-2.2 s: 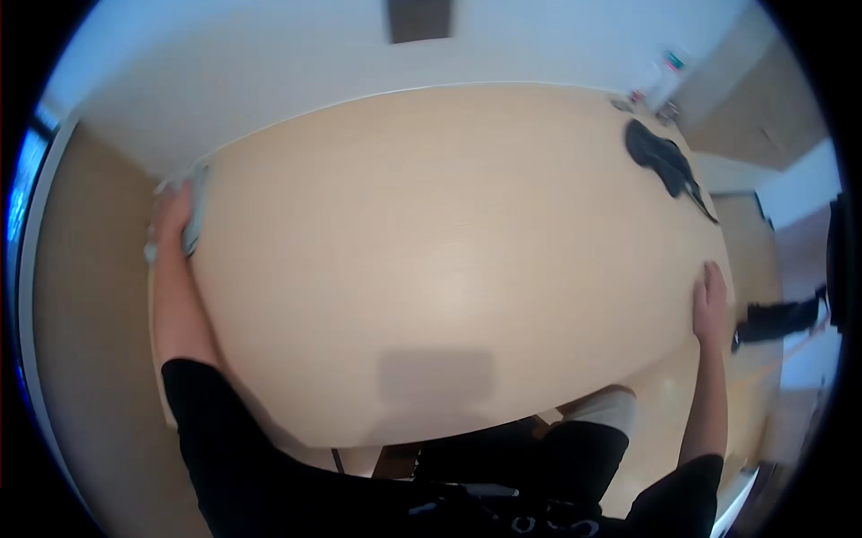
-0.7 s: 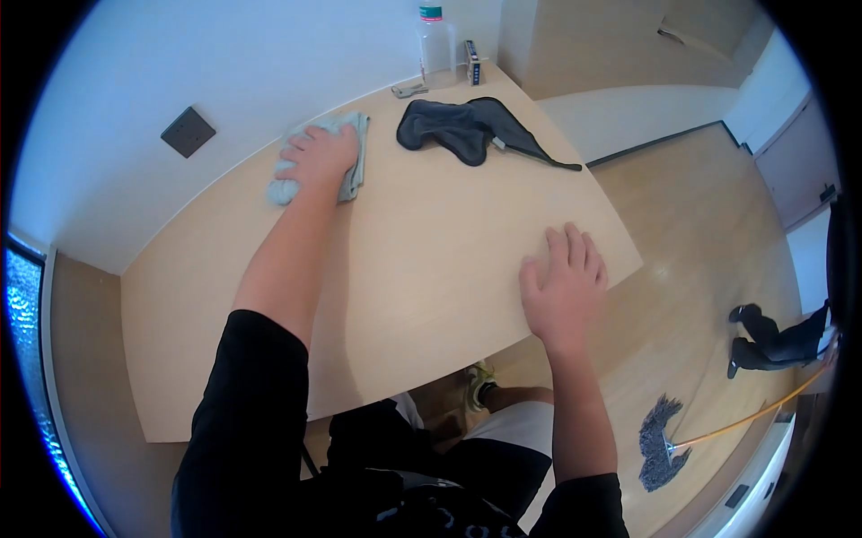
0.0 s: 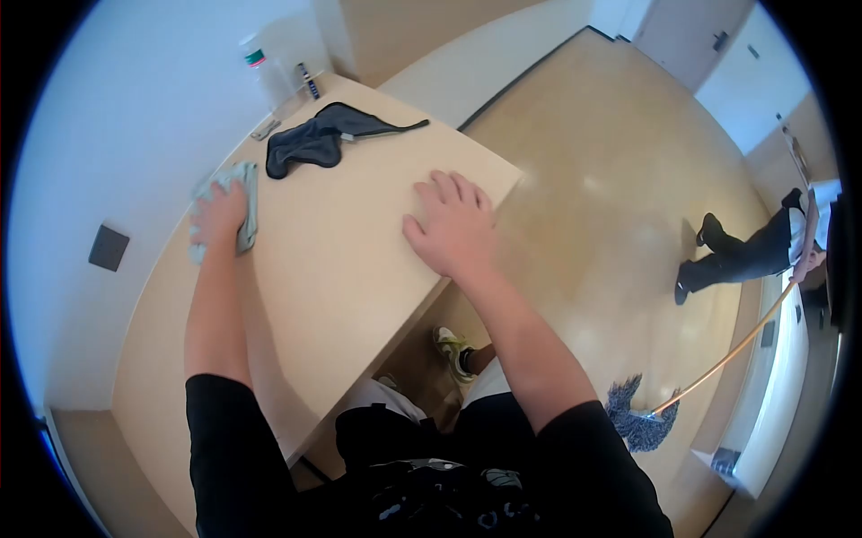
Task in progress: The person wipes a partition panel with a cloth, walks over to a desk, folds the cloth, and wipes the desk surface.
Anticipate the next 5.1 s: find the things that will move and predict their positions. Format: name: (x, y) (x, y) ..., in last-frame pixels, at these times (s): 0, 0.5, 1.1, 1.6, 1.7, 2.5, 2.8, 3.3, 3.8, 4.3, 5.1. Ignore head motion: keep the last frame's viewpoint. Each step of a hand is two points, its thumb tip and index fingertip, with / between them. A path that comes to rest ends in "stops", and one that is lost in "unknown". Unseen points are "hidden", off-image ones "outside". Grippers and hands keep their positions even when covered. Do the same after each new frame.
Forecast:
light green folded cloth: (226, 210) (228, 291) (271, 321) (274, 320) (274, 319) (278, 325) (279, 329) (273, 348) (215, 508) (225, 518) (343, 345)
left hand: (236, 182)/(211, 187) (241, 273)/(214, 262) (288, 307)/(254, 279) (292, 312)/(258, 280) (293, 313)/(258, 281) (299, 310)/(261, 283) (300, 311)/(261, 286) (306, 338)/(261, 306) (209, 498)/(192, 494) (219, 509)/(202, 506) (382, 354)/(345, 308)
right hand: (413, 218)/(425, 188) (422, 197)/(430, 173) (469, 344)/(467, 337) (465, 352)/(463, 346) (463, 351)/(461, 345) (460, 350)/(464, 344) (451, 316)/(453, 313) (404, 216)/(407, 180) (402, 223)/(407, 185) (411, 224)/(414, 186) (524, 318)/(532, 291)

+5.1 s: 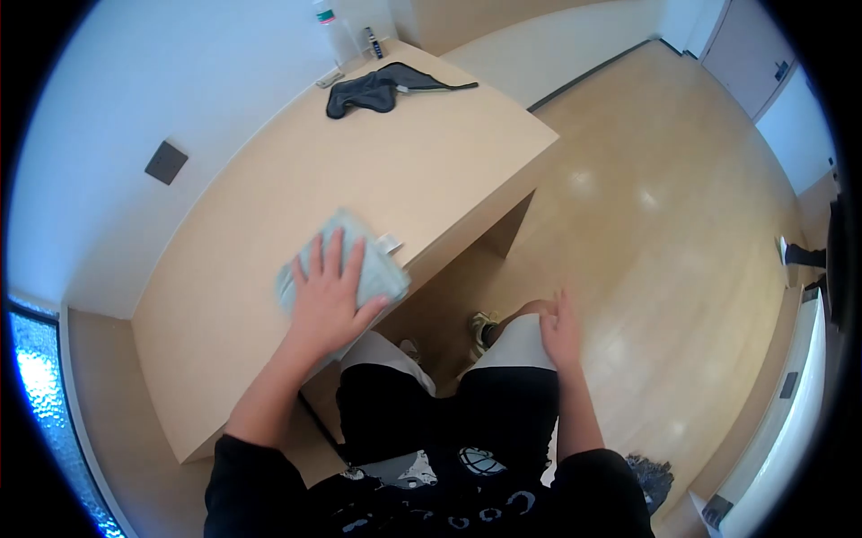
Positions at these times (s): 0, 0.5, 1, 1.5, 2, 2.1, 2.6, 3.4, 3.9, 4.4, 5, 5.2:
light green folded cloth: (341, 276) (498, 153) (506, 141) (302, 261) (155, 428) (155, 428) (168, 416) (351, 233) (222, 320) (170, 362) (149, 368) (153, 364)
left hand: (378, 297)/(353, 240) (538, 164)/(515, 118) (546, 143)/(527, 108) (319, 266)/(307, 219) (150, 415)/(140, 407) (150, 417)/(140, 409) (170, 407)/(154, 393) (390, 229)/(362, 176) unknown
right hand: (541, 313)/(556, 288) (542, 327)/(553, 308) (528, 333)/(541, 316) (515, 353)/(524, 342) (509, 238)/(520, 225) (485, 224)/(494, 209) (493, 171)/(497, 156) (485, 153)/(511, 128) (489, 152)/(511, 135) (485, 153)/(513, 128) (471, 165)/(505, 135) (473, 168)/(507, 137)

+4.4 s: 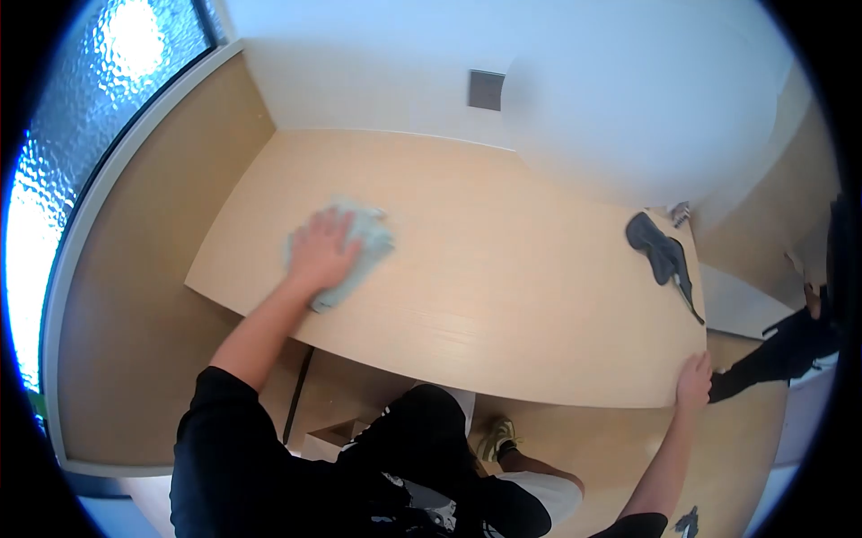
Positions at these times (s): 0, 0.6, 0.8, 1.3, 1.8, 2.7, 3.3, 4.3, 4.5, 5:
light green folded cloth: (339, 249) (253, 202) (270, 208) (532, 289) (622, 299) (311, 197) (290, 154) (553, 204) (580, 205) (587, 203)
left hand: (357, 245)/(346, 215) (264, 188)/(254, 175) (286, 194)/(273, 179) (549, 303)/(561, 262) (640, 316)/(647, 280) (326, 185)/(314, 168) (304, 143)/(291, 138) (565, 211)/(574, 186) (593, 209)/(603, 195) (610, 211)/(607, 190)

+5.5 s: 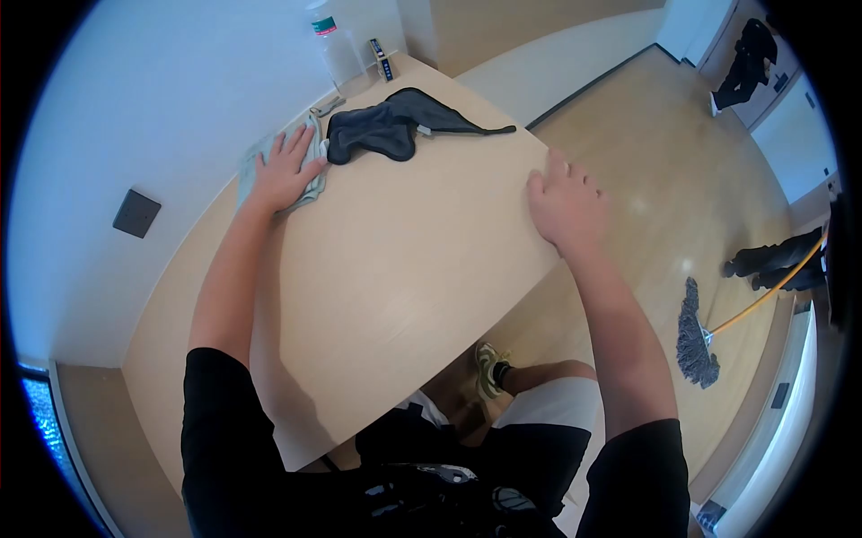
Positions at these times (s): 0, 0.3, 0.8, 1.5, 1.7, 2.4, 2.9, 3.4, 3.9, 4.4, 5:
light green folded cloth: (285, 167) (287, 173) (167, 386) (167, 472) (188, 453) (350, 251) (341, 291) (184, 490) (203, 478) (334, 368) (471, 201)
left hand: (322, 162)/(307, 129) (321, 171)/(304, 141) (178, 364)/(155, 353) (164, 448)/(150, 445) (194, 435)/(170, 425) (408, 218)/(349, 196) (405, 289)/(365, 238) (174, 455)/(167, 454) (204, 461)/(184, 455) (386, 357)/(336, 317) (536, 198)/(489, 155)
right hand: (541, 176)/(560, 157) (534, 166)/(549, 147) (521, 156)/(535, 141) (531, 163)/(545, 142) (531, 163)/(546, 142) (533, 163)/(547, 144) (528, 157)/(544, 136) (537, 163)/(553, 141) (536, 167)/(553, 145) (543, 168)/(557, 157) (600, 285)/(612, 257)

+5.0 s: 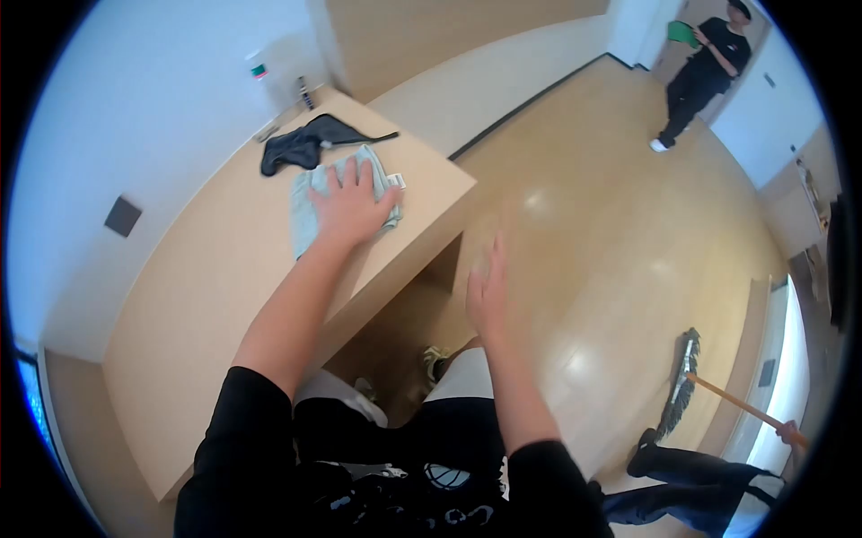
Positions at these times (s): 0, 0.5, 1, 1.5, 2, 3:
light green folded cloth: (345, 198) (401, 185) (235, 364) (163, 478) (154, 478) (285, 308)
left hand: (397, 191)/(365, 162) (450, 197)/(431, 158) (273, 382)/(252, 336) (159, 466)/(146, 456) (153, 467)/(141, 462) (341, 327)/(311, 271)
right hand: (474, 270)/(487, 244) (503, 338)/(512, 324) (482, 350)/(490, 335) (383, 410)/(390, 400) (385, 417)/(390, 408) (365, 408)/(366, 397)

